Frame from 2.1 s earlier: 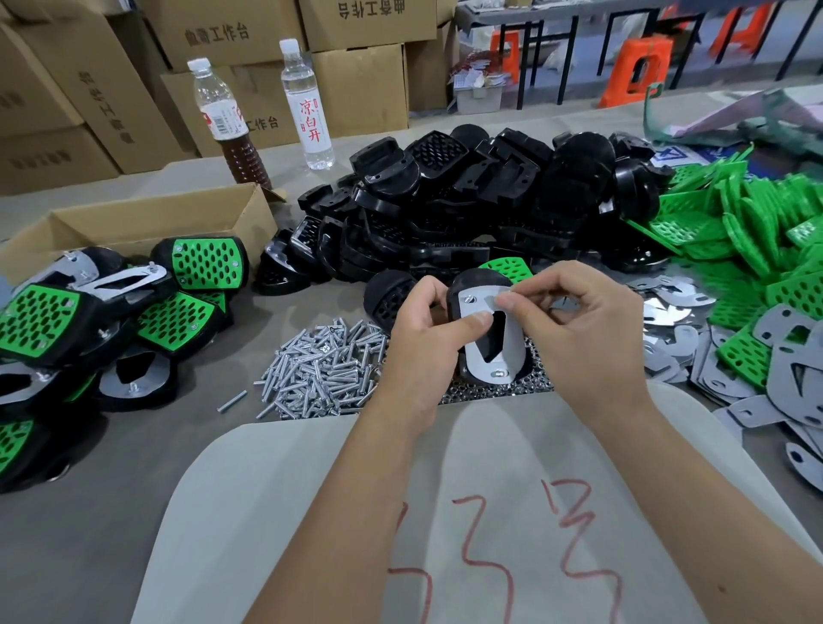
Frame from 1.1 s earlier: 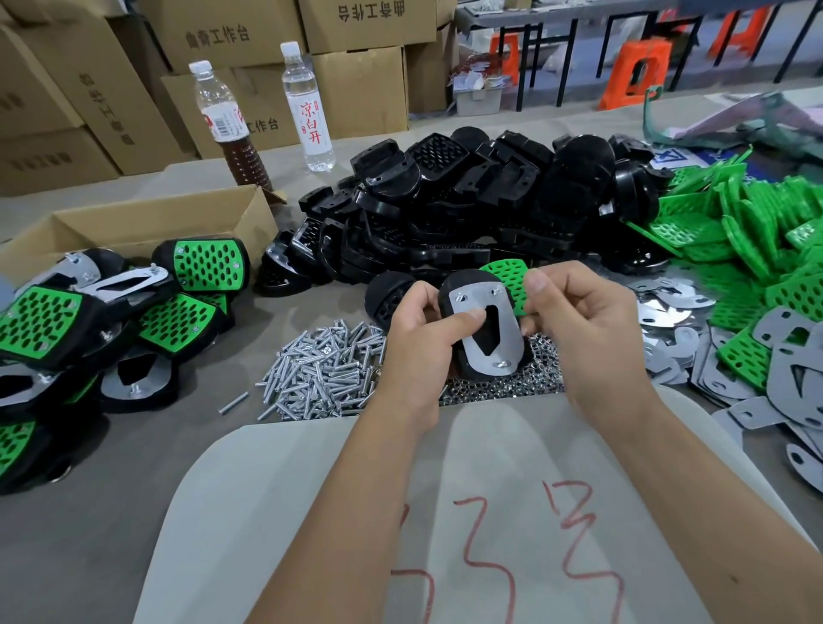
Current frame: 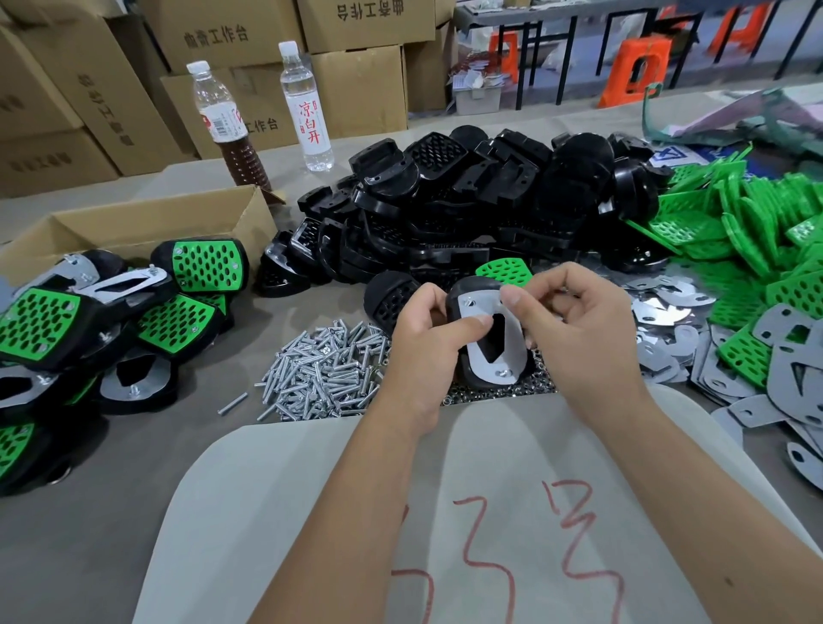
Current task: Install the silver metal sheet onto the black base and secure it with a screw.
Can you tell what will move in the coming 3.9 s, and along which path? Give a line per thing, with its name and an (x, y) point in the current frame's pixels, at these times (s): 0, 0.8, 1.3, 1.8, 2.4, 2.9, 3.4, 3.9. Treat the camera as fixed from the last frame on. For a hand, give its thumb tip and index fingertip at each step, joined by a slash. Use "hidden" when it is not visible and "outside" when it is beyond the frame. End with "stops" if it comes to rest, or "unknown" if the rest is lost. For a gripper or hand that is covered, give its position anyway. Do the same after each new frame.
black base with silver plate and green grid: (490, 332) (490, 330) (479, 329) (473, 335) (464, 340) (423, 296) (425, 300) (474, 299)
left hand: (488, 322)/(463, 320) (494, 317)/(458, 319) (482, 315)/(446, 316) (481, 322)/(437, 321) (472, 327)/(434, 326) (428, 285)/(402, 295) (428, 293)/(401, 304) (497, 305)/(457, 309)
right hand: (508, 292)/(518, 297) (513, 291)/(519, 302) (503, 298)/(507, 303) (494, 296)/(512, 316) (493, 308)/(503, 324) (483, 360)/(485, 353) (483, 341)/(491, 346) (494, 303)/(493, 295)

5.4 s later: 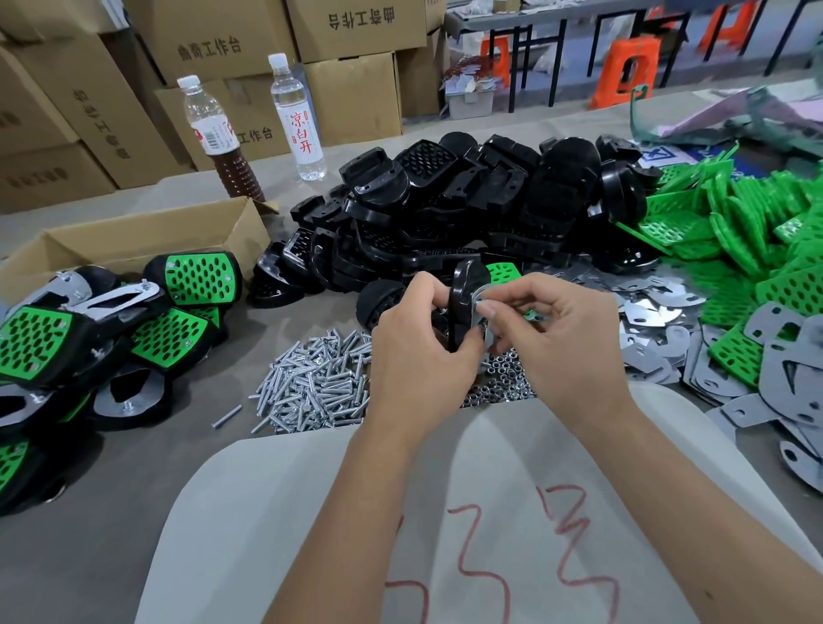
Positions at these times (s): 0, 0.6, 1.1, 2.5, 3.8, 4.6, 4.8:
black base with silver plate and green grid: (467, 305) (480, 311) (502, 337) (487, 326) (468, 300) (431, 281) (423, 285)
left hand: (484, 316)/(456, 316) (484, 317)/(466, 311) (498, 334)/(470, 335) (473, 324)/(465, 322) (479, 312)/(456, 305) (435, 294)/(414, 291) (420, 291)/(396, 293)
right hand: (483, 304)/(480, 301) (486, 297)/(484, 295) (479, 310)/(501, 318) (504, 284)/(478, 306) (491, 287)/(494, 300) (473, 353)/(480, 353) (465, 371)/(468, 360)

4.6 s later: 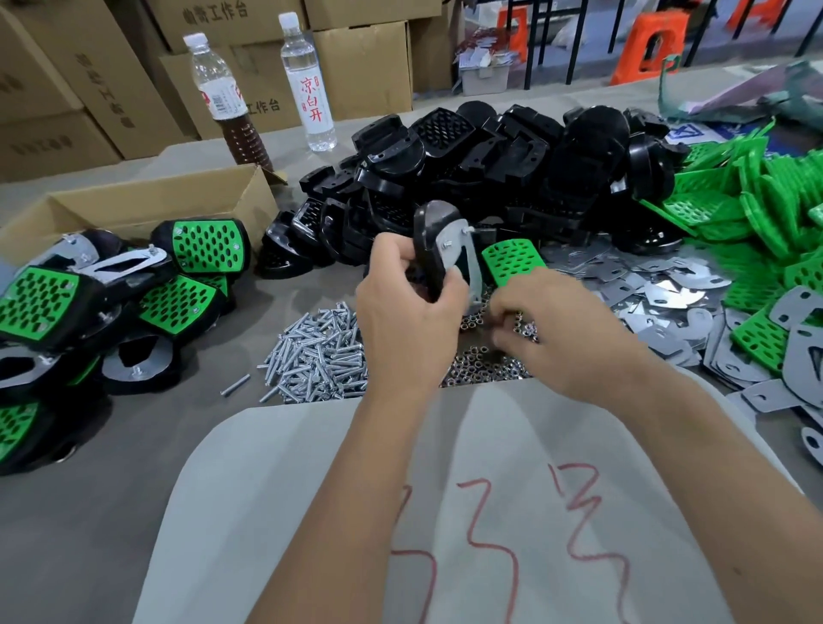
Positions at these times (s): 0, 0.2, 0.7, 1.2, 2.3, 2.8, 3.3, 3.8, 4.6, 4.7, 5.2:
black base with silver plate and green grid: (447, 253) (439, 258) (445, 256) (449, 264) (449, 261) (453, 261) (466, 259) (446, 256) (440, 258) (440, 259) (453, 255)
left hand: (451, 268)/(429, 264) (435, 264)/(410, 265) (435, 262)/(417, 258) (446, 269)/(425, 264) (447, 273)/(432, 263) (465, 285)/(434, 261) (478, 286)/(448, 260) (458, 276)/(429, 256) (453, 277)/(423, 262) (452, 278)/(421, 263) (467, 289)/(429, 266)
right hand: (487, 330)/(494, 331) (478, 349)/(481, 338) (510, 277)/(506, 279) (506, 287)/(487, 280) (492, 292)/(479, 286) (497, 286)/(489, 280) (489, 289)/(508, 283) (491, 286)/(503, 268) (488, 281)/(480, 267) (525, 256)/(535, 313) (495, 279)/(504, 291)

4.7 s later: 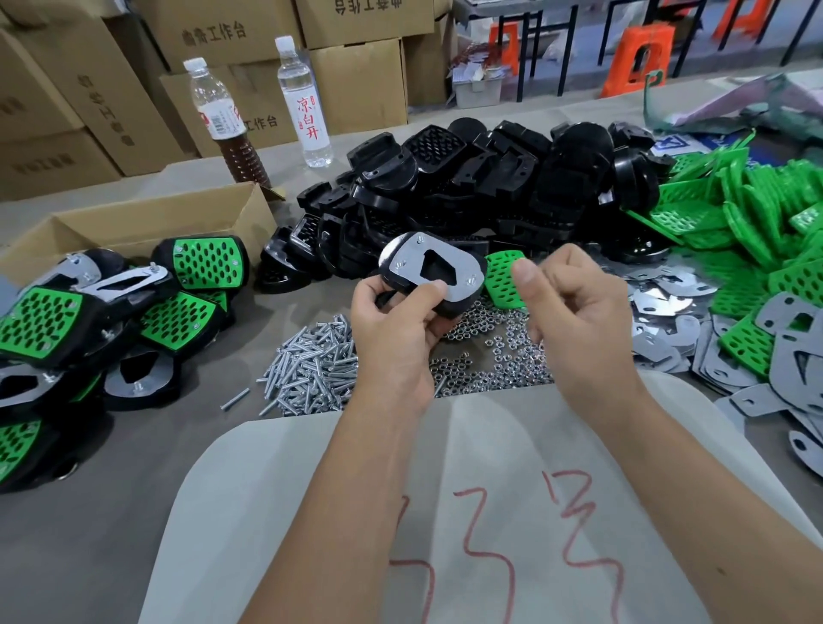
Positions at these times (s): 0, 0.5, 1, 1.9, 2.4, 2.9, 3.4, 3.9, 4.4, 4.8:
black base with silver plate and green grid: (432, 272) (445, 267) (442, 280) (470, 276) (492, 270) (471, 280) (322, 300) (177, 299) (181, 305) (179, 309)
left hand: (445, 290)/(414, 276) (459, 300)/(422, 279) (464, 304)/(427, 285) (488, 293)/(455, 289) (426, 265)/(435, 281) (446, 282)/(427, 283) (287, 313)/(280, 309) (158, 339)/(155, 322) (183, 330)/(179, 334) (187, 331)/(174, 337)
right hand: (513, 268)/(526, 322) (486, 290)/(494, 301) (484, 297)/(497, 318) (518, 279)/(540, 334) (520, 274)/(517, 285) (505, 277)/(486, 297) (349, 289)/(333, 308) (199, 320)/(192, 298) (227, 312)/(216, 302) (213, 318)/(208, 317)

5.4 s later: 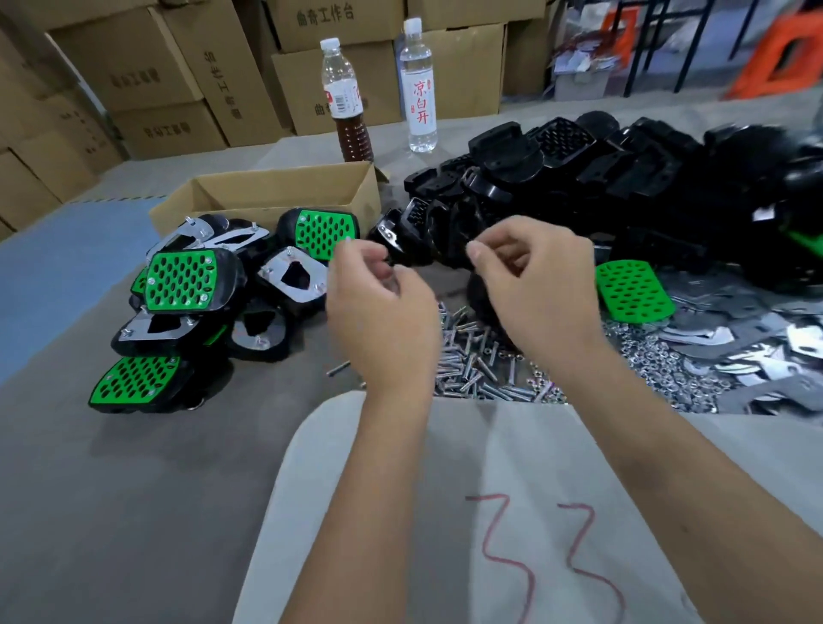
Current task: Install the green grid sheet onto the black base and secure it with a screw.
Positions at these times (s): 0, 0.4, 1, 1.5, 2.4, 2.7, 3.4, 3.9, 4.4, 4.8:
black plastic base: (486, 306) (545, 307) (604, 317) (596, 331) (601, 341) (587, 330) (560, 317) (568, 320) (576, 334) (572, 319)
green grid sheet: (633, 291) (647, 281) (679, 259) (630, 275) (618, 290) (729, 267) (620, 290) (609, 302) (592, 317) (581, 314)
left hand: (389, 269)/(380, 254) (535, 276)/(504, 266) (546, 295)/(575, 301) (543, 290)/(560, 300) (540, 261)/(568, 303) (515, 243)/(502, 314) (522, 268)/(531, 307) (517, 261)/(531, 298) (538, 274)/(549, 316) (575, 328)/(551, 301)
right hand: (473, 243)/(474, 255) (622, 311)/(674, 259) (702, 273)/(684, 272) (642, 286)/(647, 267) (648, 283)/(620, 300) (764, 257)/(744, 269) (632, 291)/(623, 277) (626, 296)/(630, 277) (597, 311)/(615, 299) (585, 313)/(648, 327)

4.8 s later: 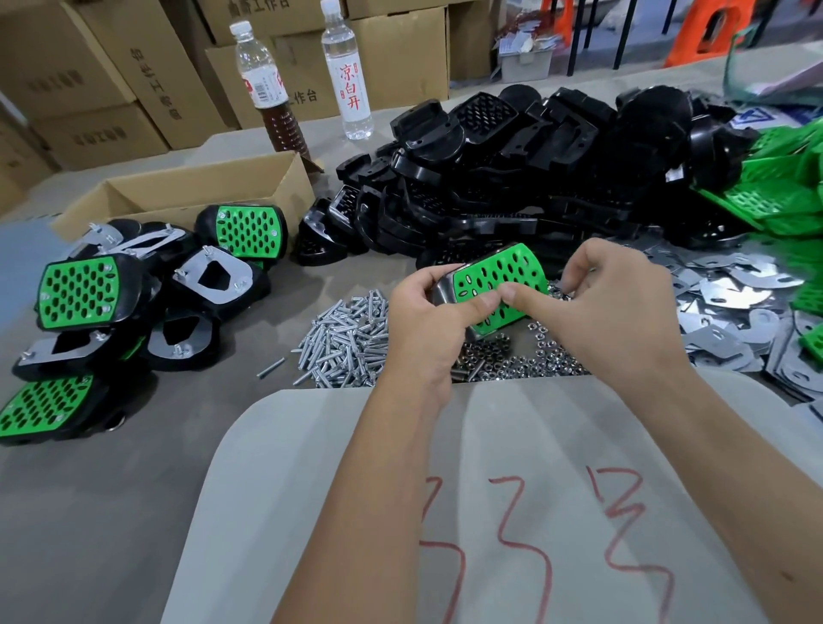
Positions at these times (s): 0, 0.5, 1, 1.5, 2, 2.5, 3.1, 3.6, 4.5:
black plastic base: (486, 293) (512, 301) (521, 298) (515, 301) (514, 305) (492, 292) (492, 294) (485, 302) (487, 304)
green grid sheet: (502, 288) (524, 296) (531, 293) (527, 297) (524, 301) (505, 288) (505, 290) (499, 294) (502, 300)
left hand: (497, 302)/(474, 278) (499, 281)/(506, 278) (489, 272)/(502, 273) (487, 270)/(498, 273) (489, 255)/(495, 280) (459, 251)/(470, 278) (445, 251)/(459, 291) (440, 257)/(473, 278) (445, 259)/(479, 278)
right hand: (503, 286)/(564, 294) (519, 294)/(529, 260) (531, 257)/(531, 269) (517, 267)/(524, 273) (526, 266)/(510, 280) (520, 273)/(545, 277) (516, 280)/(536, 285) (517, 284)/(529, 290) (519, 292)/(529, 296)

